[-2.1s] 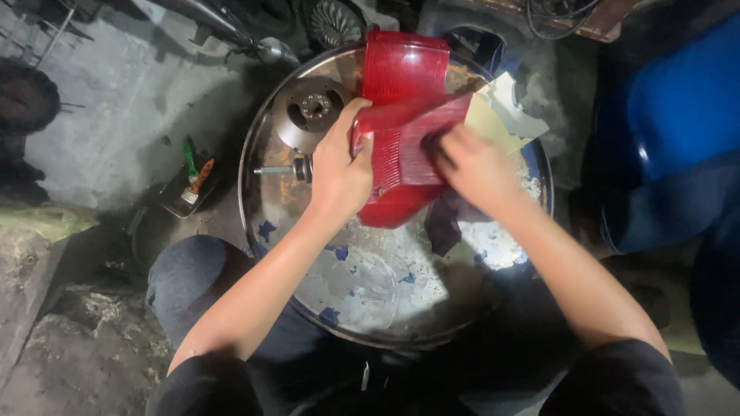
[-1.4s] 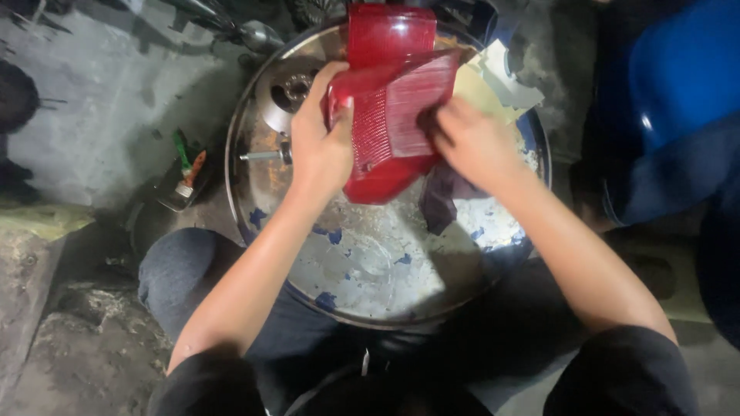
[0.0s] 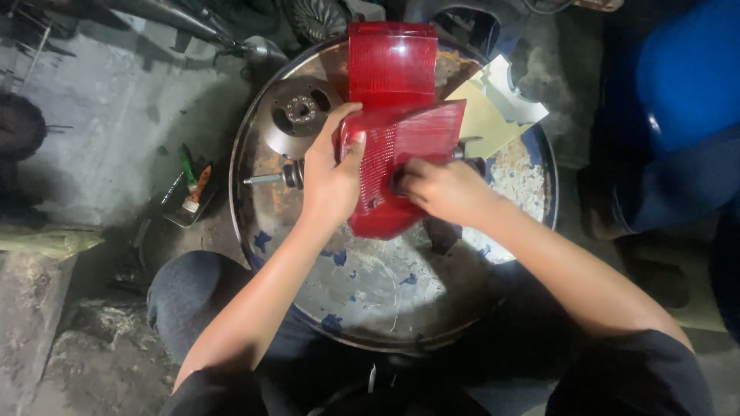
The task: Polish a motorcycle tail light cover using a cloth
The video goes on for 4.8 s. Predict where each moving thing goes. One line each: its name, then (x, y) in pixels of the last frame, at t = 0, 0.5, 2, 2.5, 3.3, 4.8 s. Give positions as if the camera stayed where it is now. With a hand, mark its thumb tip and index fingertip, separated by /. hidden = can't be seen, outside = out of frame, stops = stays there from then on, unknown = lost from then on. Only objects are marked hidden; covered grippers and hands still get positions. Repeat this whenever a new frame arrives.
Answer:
red angular tail light cover: (397, 162) (388, 147) (395, 151) (401, 149) (395, 135) (423, 174)
dark purple cloth: (439, 229) (443, 214) (436, 219) (445, 213) (440, 213) (441, 236)
left hand: (356, 134)/(362, 101) (340, 128)/(345, 94) (361, 129)/(363, 93) (360, 133)/(364, 91) (347, 129)/(345, 83) (371, 194)/(371, 144)
right hand: (403, 192)/(407, 189) (422, 150)/(430, 143) (410, 169)/(416, 158) (443, 146)/(443, 133) (443, 148)/(449, 140) (437, 194)/(439, 181)

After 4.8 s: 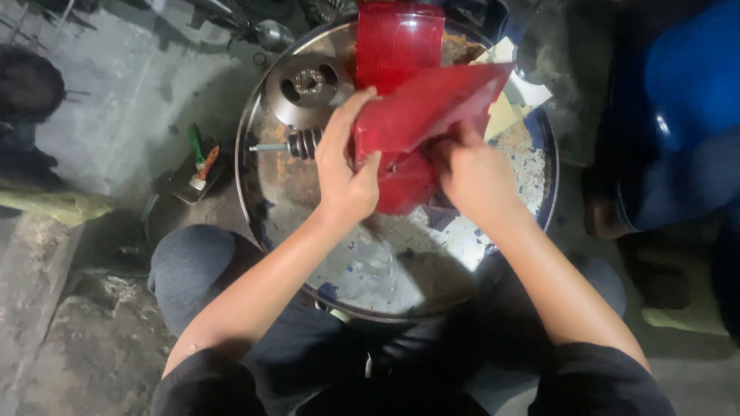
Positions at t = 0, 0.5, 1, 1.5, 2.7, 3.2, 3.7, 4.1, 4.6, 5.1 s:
red angular tail light cover: (421, 127) (417, 143) (402, 135) (408, 127) (412, 123) (404, 120) (392, 109) (409, 118) (418, 122) (411, 117)
dark purple cloth: (441, 208) (436, 217) (438, 208) (445, 200) (423, 204) (446, 200) (444, 199) (433, 216) stops
left hand: (371, 149)/(372, 94) (369, 158)/(374, 105) (351, 149)/(352, 91) (364, 141)/(360, 86) (356, 144)/(361, 95) (354, 147)/(354, 90) (338, 129)/(338, 76) (363, 140)/(362, 94) (367, 157)/(372, 103) (362, 142)/(361, 97)
right hand: (438, 166)/(440, 154) (414, 178)/(414, 167) (424, 167)/(427, 158) (440, 161)/(444, 158) (411, 176)/(408, 182) (436, 151)/(427, 144) (424, 162)/(422, 140) (423, 171)/(425, 166) (435, 163)/(436, 157) (443, 152)/(440, 149)

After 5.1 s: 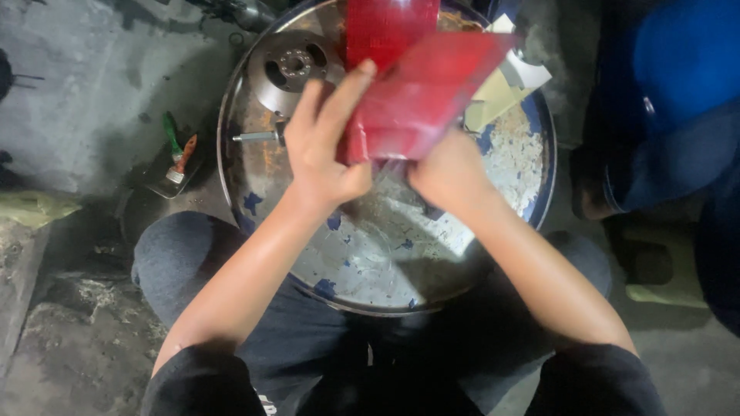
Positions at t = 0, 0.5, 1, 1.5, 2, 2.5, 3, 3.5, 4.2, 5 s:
red angular tail light cover: (419, 98) (399, 87) (398, 85) (379, 84) (383, 78) (374, 74) (346, 62) (379, 65) (374, 64) (372, 76)
dark purple cloth: (428, 203) (427, 179) (431, 184) (444, 167) (422, 157) (445, 161) (390, 127) (430, 139) (421, 123) (419, 113)
left hand: (362, 128)/(363, 75) (361, 121)/(343, 59) (348, 116)/(342, 57) (326, 117)/(324, 37) (329, 92)/(320, 33) (321, 86)/(307, 33) (273, 66)/(258, 35) (328, 96)/(335, 99) (326, 105)/(334, 98) (321, 113)/(334, 113)
right hand: (443, 136)/(440, 134) (435, 126)/(429, 137) (429, 131)/(411, 122) (470, 116)/(460, 109) (416, 123)/(416, 134) (388, 163)/(364, 165) (403, 117)/(387, 111) (443, 107)/(436, 70) (395, 169)/(365, 146) (404, 161)/(383, 133)

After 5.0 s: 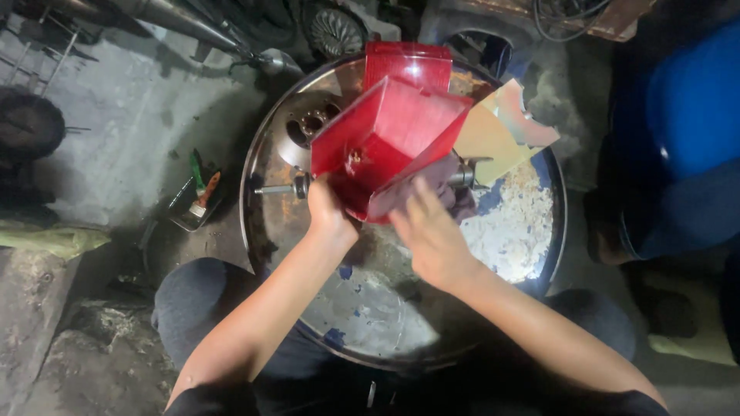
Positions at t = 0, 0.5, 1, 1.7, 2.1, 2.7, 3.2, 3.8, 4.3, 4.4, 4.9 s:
red angular tail light cover: (387, 144) (403, 149) (398, 142) (406, 145) (409, 159) (409, 209) (404, 193) (402, 199) (383, 179) (378, 182) (379, 169)
dark purple cloth: (430, 188) (427, 204) (414, 202) (450, 219) (472, 222) (444, 277) (439, 268) (501, 189) (432, 182) (422, 224) (404, 232)
left hand: (339, 176)/(350, 176) (352, 181)/(363, 183) (352, 178)/(364, 178) (374, 165)/(382, 163) (354, 174)/(347, 157) (361, 166)/(365, 143) (352, 160)/(359, 137) (364, 209)/(373, 159) (370, 194)/(361, 168) (362, 187)/(362, 167) (360, 182)/(365, 162)
right hand: (415, 231)/(395, 206) (408, 239)/(388, 225) (390, 241)/(380, 235) (479, 181)/(460, 151) (502, 177)/(501, 132) (531, 166)/(469, 169) (537, 161)/(469, 157) (549, 173)/(570, 142) (436, 221)/(408, 187) (443, 199)/(418, 163) (423, 210)/(406, 176)

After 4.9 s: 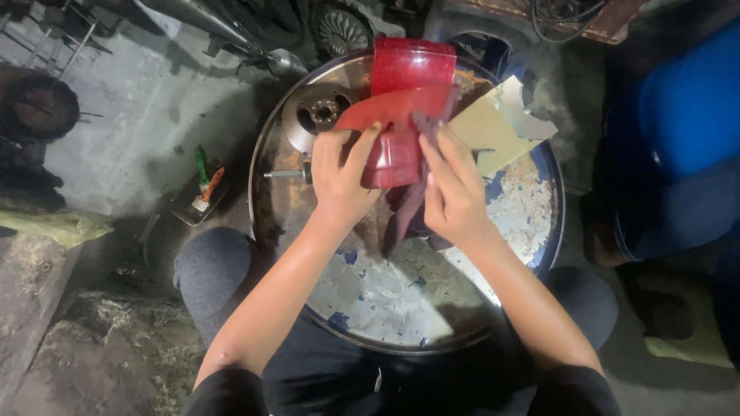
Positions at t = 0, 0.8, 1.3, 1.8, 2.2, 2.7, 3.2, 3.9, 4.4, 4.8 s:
red angular tail light cover: (391, 135) (410, 149) (405, 140) (404, 138) (402, 138) (404, 140) (397, 146) (439, 150) (447, 180) (422, 179)
dark purple cloth: (414, 196) (430, 210) (427, 205) (423, 208) (420, 208) (421, 209) (424, 210) (441, 232) (502, 123) (498, 142)
left hand: (372, 149)/(378, 127) (390, 161)/(398, 142) (386, 159)/(399, 137) (382, 156)/(396, 131) (407, 161)/(403, 122) (394, 152)/(381, 124) (362, 130)/(349, 139) (331, 107)/(378, 126) (408, 160)/(399, 165) (376, 129)/(373, 144)
right hand: (432, 175)/(416, 141) (450, 147)/(438, 145) (441, 147)/(436, 144) (441, 153)/(432, 153) (441, 161)/(445, 137) (437, 163)/(463, 132) (423, 186)/(454, 151) (528, 162)/(521, 128) (526, 149)/(508, 123) (495, 167)/(494, 129)

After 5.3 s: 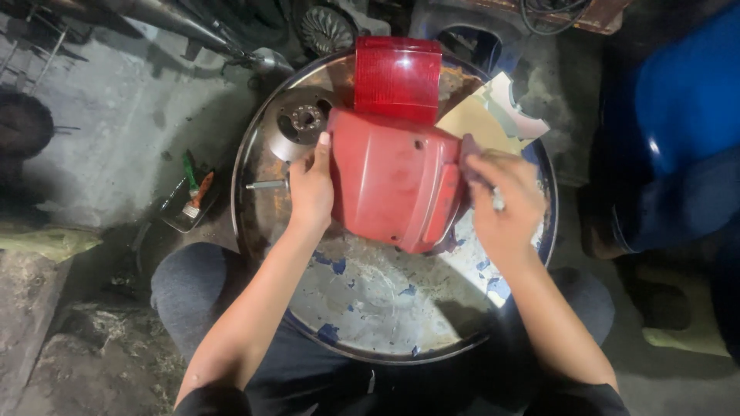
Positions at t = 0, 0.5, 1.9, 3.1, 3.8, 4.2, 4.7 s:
red angular tail light cover: (395, 180) (370, 158) (379, 170) (356, 155) (376, 182) (362, 171) (359, 151)
dark purple cloth: (472, 164) (441, 203) (445, 211) (416, 216) (447, 201) (436, 208) (400, 213)
left hand: (328, 133)/(339, 148) (299, 127)/(330, 154) (307, 135)/(325, 155) (274, 127)/(300, 160) (306, 131)/(321, 163) (305, 122)/(323, 153) (304, 120)/(326, 149)
right hand: (474, 171)/(471, 157) (452, 190)/(454, 168) (463, 173)/(467, 163) (424, 206)/(428, 198) (449, 204)/(440, 193) (417, 239)/(410, 227) (405, 238)/(394, 227)

